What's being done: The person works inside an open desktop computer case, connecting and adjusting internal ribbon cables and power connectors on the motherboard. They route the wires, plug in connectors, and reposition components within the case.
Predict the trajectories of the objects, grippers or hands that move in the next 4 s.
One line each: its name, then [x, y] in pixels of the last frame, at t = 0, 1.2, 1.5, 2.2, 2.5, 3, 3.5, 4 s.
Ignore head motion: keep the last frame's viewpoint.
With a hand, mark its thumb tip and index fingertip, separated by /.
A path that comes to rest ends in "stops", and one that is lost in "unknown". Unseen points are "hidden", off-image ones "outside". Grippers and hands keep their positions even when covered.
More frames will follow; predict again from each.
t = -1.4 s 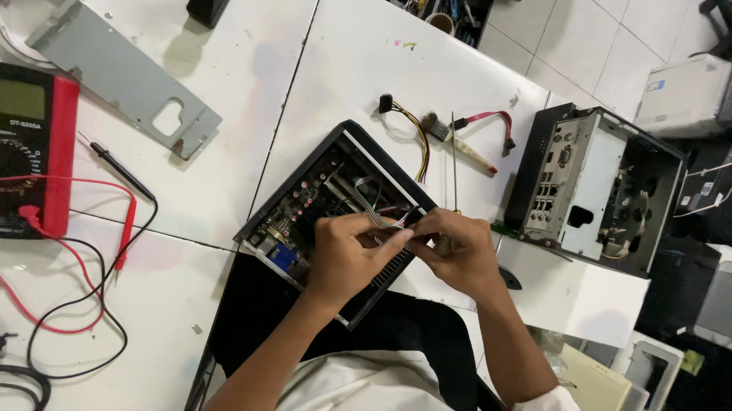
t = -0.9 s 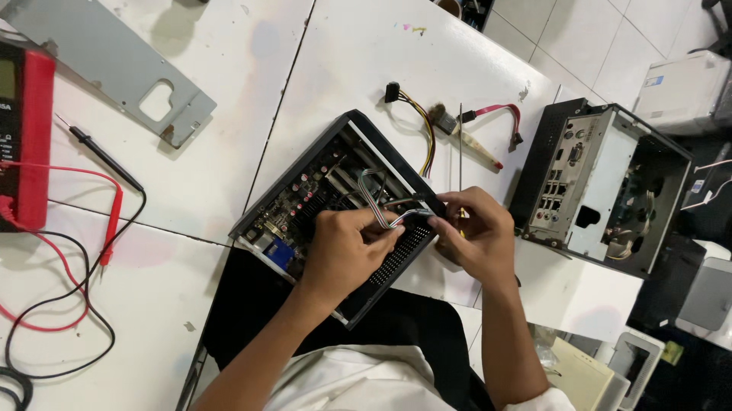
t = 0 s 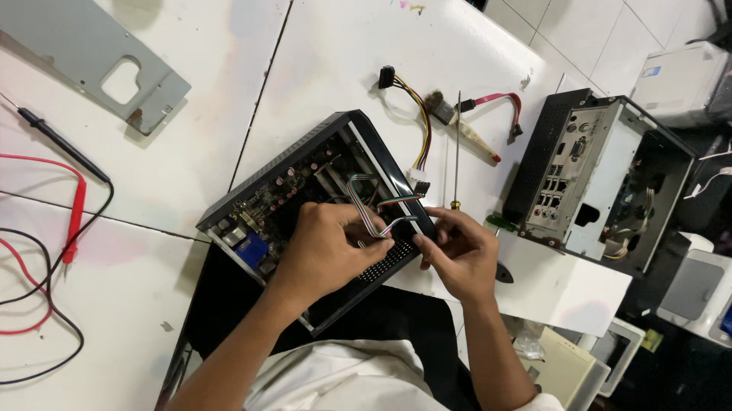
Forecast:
multicolored ribbon cables with black connectors: [374, 226] [375, 231] [378, 234] [380, 233] [377, 235] [382, 226] [378, 232] [377, 247]
left hand: [388, 241]/[386, 233] [389, 240]/[383, 231] [387, 242]/[385, 231] [379, 240]/[386, 230] [386, 242]/[391, 233] [386, 240]/[393, 228] [385, 241]/[395, 231] [400, 257]/[406, 249]
right hand: [415, 239]/[428, 212] [416, 241]/[426, 209] [417, 239]/[427, 210] [417, 238]/[428, 209] [418, 238]/[428, 210] [418, 238]/[428, 208] [420, 236]/[430, 212] [406, 262]/[399, 254]

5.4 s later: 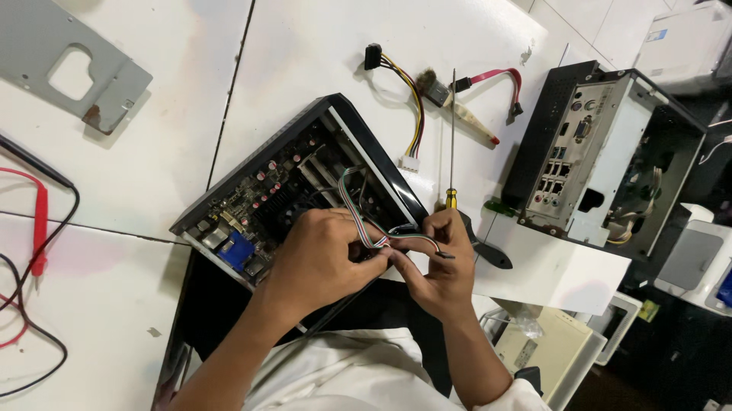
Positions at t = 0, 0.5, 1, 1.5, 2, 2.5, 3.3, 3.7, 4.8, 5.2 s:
left hand: [389, 248]/[386, 243] [377, 246]/[362, 248] [379, 249]/[370, 251] [375, 252]/[374, 251] [371, 243]/[379, 239] [371, 247]/[378, 243] [373, 244]/[374, 249] [381, 236]/[370, 257] [384, 246]/[381, 240] [379, 251]/[375, 250]
right hand: [389, 245]/[392, 240] [436, 220]/[436, 202] [410, 228]/[414, 208] [416, 226]/[416, 209] [416, 228]/[415, 210] [416, 230]/[415, 210] [415, 230]/[416, 212] [410, 230]/[409, 213] [422, 238]/[425, 224] [411, 240]/[403, 233]

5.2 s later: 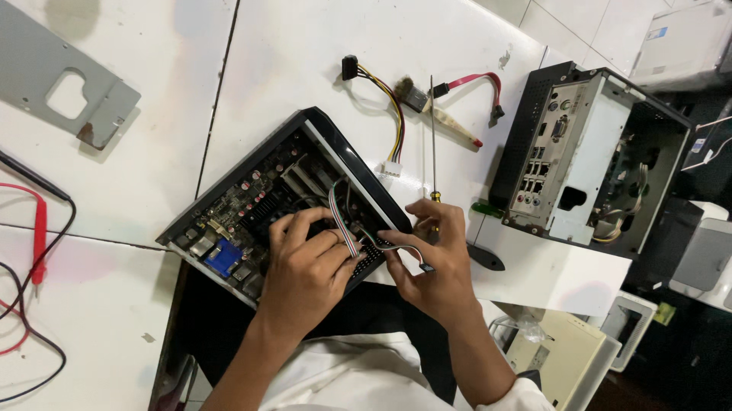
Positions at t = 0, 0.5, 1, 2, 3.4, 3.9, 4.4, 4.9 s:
multicolored ribbon cables with black connectors: [352, 244] [356, 246] [352, 244] [346, 245] [348, 227] stops
left hand: [362, 253]/[357, 252] [358, 255]/[357, 263] [347, 253]/[356, 262] [358, 247]/[338, 258] [350, 241]/[349, 241] [348, 240]/[347, 243] [350, 239]/[351, 238] [351, 241]/[352, 238]
right hand: [391, 241]/[381, 234] [371, 252]/[375, 241] [407, 226]/[390, 228] [375, 255]/[375, 248] [382, 250]/[373, 246] [383, 250]/[374, 246] [381, 258]/[375, 239] [378, 257]/[380, 245]

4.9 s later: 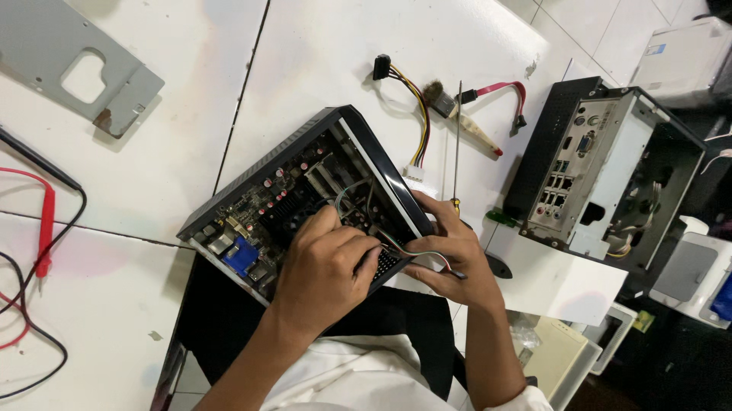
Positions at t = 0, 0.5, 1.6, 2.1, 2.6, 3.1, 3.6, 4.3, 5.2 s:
multicolored ribbon cables with black connectors: [375, 231] [376, 232] [380, 232] [379, 235] [384, 238] [389, 239] [389, 236] [383, 234] [378, 240]
left hand: [378, 247]/[378, 244] [381, 248]/[378, 245] [392, 241]/[389, 245] [382, 247]/[382, 245] [382, 252]/[384, 244] [381, 246]/[385, 240] [379, 240]/[385, 233] [376, 244]/[378, 239] [372, 243]/[370, 242]
right hand: [401, 264]/[405, 252] [406, 264]/[404, 254] [403, 257]/[405, 251] [410, 249]/[410, 241] [399, 255]/[405, 244] [401, 253]/[400, 246] [406, 242]/[408, 236] [407, 245]/[411, 241] [399, 248]/[383, 234]

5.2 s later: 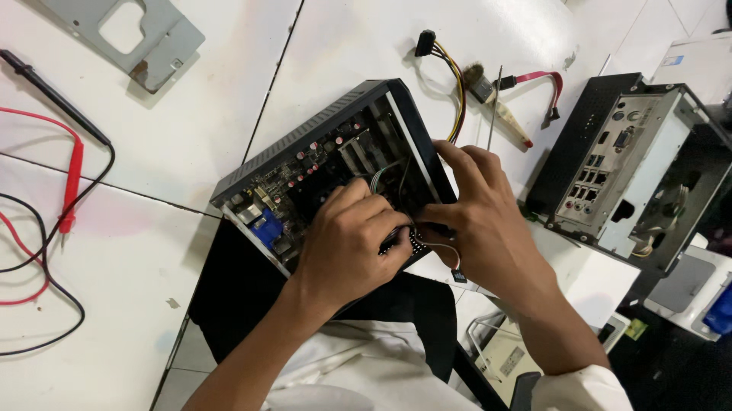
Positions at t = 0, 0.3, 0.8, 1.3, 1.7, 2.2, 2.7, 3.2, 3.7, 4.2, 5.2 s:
multicolored ribbon cables with black connectors: [409, 223] [410, 225] [410, 223] [400, 218] [394, 211] [392, 213] [392, 206] [393, 206] [412, 198] [412, 222] [411, 206]
left hand: [404, 224]/[402, 223] [402, 225]/[401, 226] [403, 224]/[403, 224] [384, 226]/[389, 218] [294, 128]/[294, 125] [269, 97]/[275, 101] [309, 153]/[306, 125] [307, 154]/[300, 108] [398, 244]/[390, 233] [387, 218]/[385, 223] [402, 225]/[380, 223]
right hand: [428, 233]/[414, 217] [423, 225]/[421, 230] [408, 239]/[417, 238] [432, 237]/[437, 237] [416, 239]/[420, 233] [417, 230]/[425, 237] [417, 236]/[413, 226] [413, 236]/[413, 223] [432, 210]/[449, 195] [416, 242]/[419, 249] [406, 228]/[411, 216]

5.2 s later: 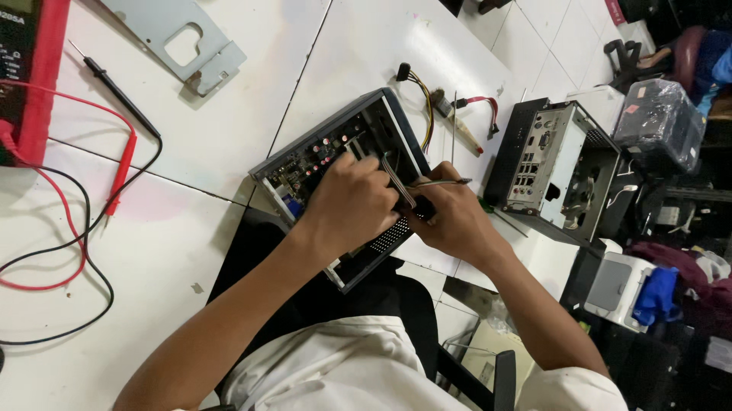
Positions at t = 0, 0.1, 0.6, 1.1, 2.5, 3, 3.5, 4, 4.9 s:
left hand: [399, 207]/[381, 206] [386, 201]/[375, 206] [384, 197]/[383, 203] [381, 196]/[378, 207] [390, 203]/[385, 211] [394, 212]/[388, 209] [393, 204]/[386, 211] [390, 199]/[388, 209] [383, 200]/[381, 216]
right hand: [401, 211]/[404, 200] [405, 214]/[410, 201] [415, 222]/[416, 196] [412, 213]/[409, 210] [414, 215]/[419, 199] [404, 212]/[406, 208] [405, 214]/[407, 211] [396, 213]/[406, 210] [394, 205]/[401, 204]

